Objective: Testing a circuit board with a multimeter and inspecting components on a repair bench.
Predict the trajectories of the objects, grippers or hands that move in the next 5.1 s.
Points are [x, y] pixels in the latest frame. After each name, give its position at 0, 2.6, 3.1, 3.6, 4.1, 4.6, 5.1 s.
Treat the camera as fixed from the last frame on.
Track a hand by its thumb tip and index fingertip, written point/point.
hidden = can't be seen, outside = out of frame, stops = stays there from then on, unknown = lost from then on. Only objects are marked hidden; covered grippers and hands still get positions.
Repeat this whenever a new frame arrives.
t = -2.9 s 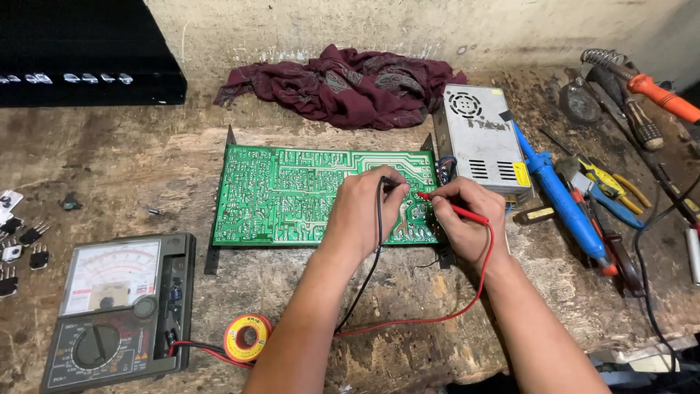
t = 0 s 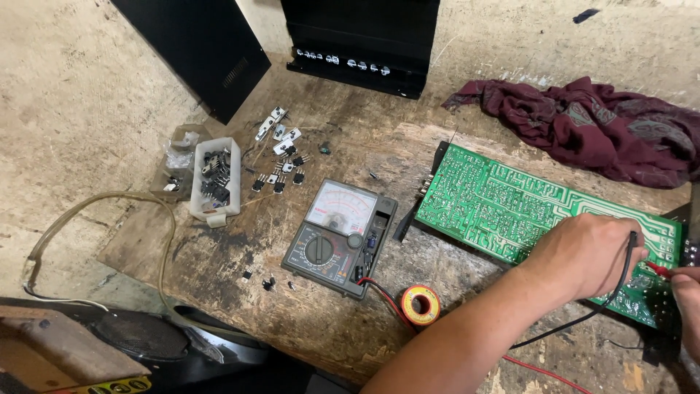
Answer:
red multimeter probe: hidden hidden outside outside outside [676, 274] [682, 280]

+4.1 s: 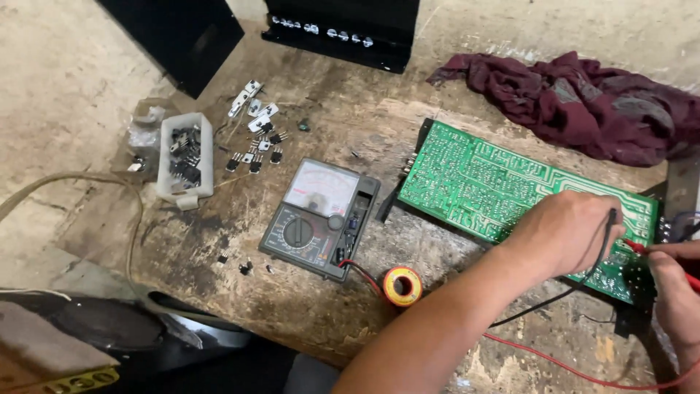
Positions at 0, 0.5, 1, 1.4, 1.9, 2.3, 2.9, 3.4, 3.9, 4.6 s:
red multimeter probe: [676, 271] [648, 250] [654, 256] [679, 277] [685, 281] [687, 282] [689, 280] stops
left hand: [623, 224]/[612, 234] [621, 221]/[607, 232] [622, 224]/[609, 234] [618, 226]/[616, 230] [620, 230]/[621, 228] stops

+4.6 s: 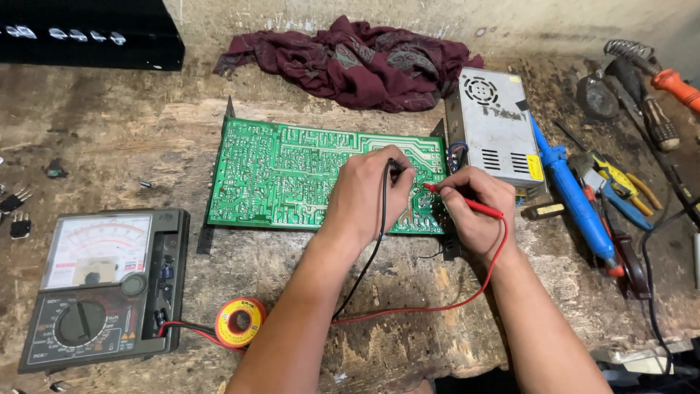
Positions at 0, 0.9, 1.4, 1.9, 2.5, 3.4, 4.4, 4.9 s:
black multimeter probe: [394, 166] [394, 168] [393, 166] [394, 167] [394, 166] [388, 165] [397, 172] [407, 171]
right hand: [447, 186]/[441, 190] [444, 186]/[439, 188] [445, 182]/[439, 184] [444, 182]/[440, 183] [446, 182]/[441, 186] [451, 182]/[445, 184] [450, 181]/[444, 184] [458, 179]/[458, 178]

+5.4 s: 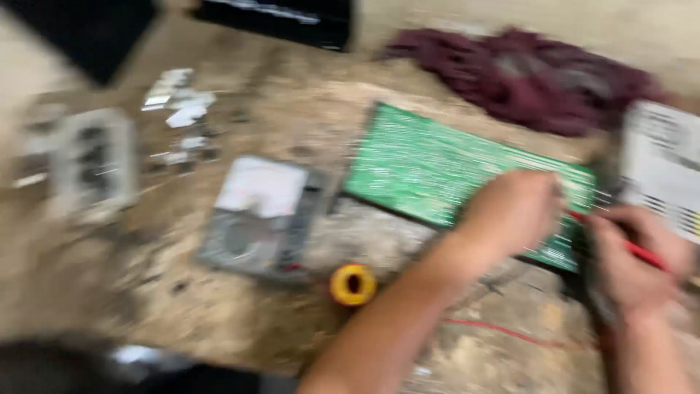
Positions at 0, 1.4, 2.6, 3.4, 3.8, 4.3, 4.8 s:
left hand: [555, 205]/[547, 209] [560, 200]/[563, 200] [561, 199]/[566, 199] [560, 198]/[566, 196] [563, 200]/[564, 198] [565, 197]/[559, 199] [569, 196]/[563, 194]

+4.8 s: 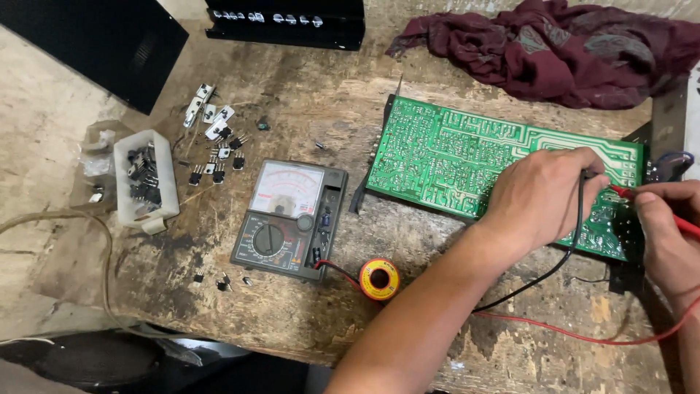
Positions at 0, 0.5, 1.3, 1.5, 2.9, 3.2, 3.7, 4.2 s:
black multimeter probe: [586, 174] [586, 174] [584, 175] [584, 175] [572, 165] [571, 164] [556, 154] [553, 147]
left hand: [604, 175]/[598, 174] [603, 176]/[598, 174] [597, 181]/[600, 176] [595, 181]/[600, 175] [592, 173]/[590, 172] [595, 174]/[590, 175] [583, 158]/[577, 159] [579, 152]/[575, 148]

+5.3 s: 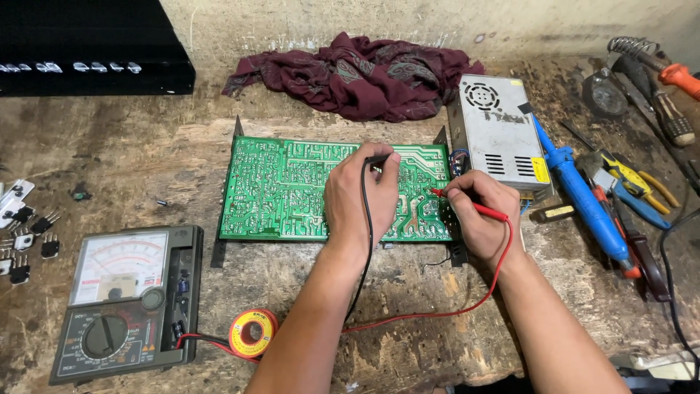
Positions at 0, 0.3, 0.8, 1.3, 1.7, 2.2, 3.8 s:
black multimeter probe: [378, 160] [381, 157] [393, 162] [396, 166] [397, 168] [399, 169] [418, 167]
left hand: [394, 162]/[392, 157] [399, 153]/[395, 159] [410, 159]/[405, 172] [414, 170]/[406, 179] [416, 172]/[407, 180] [417, 176]/[409, 179] [420, 185]/[416, 168]

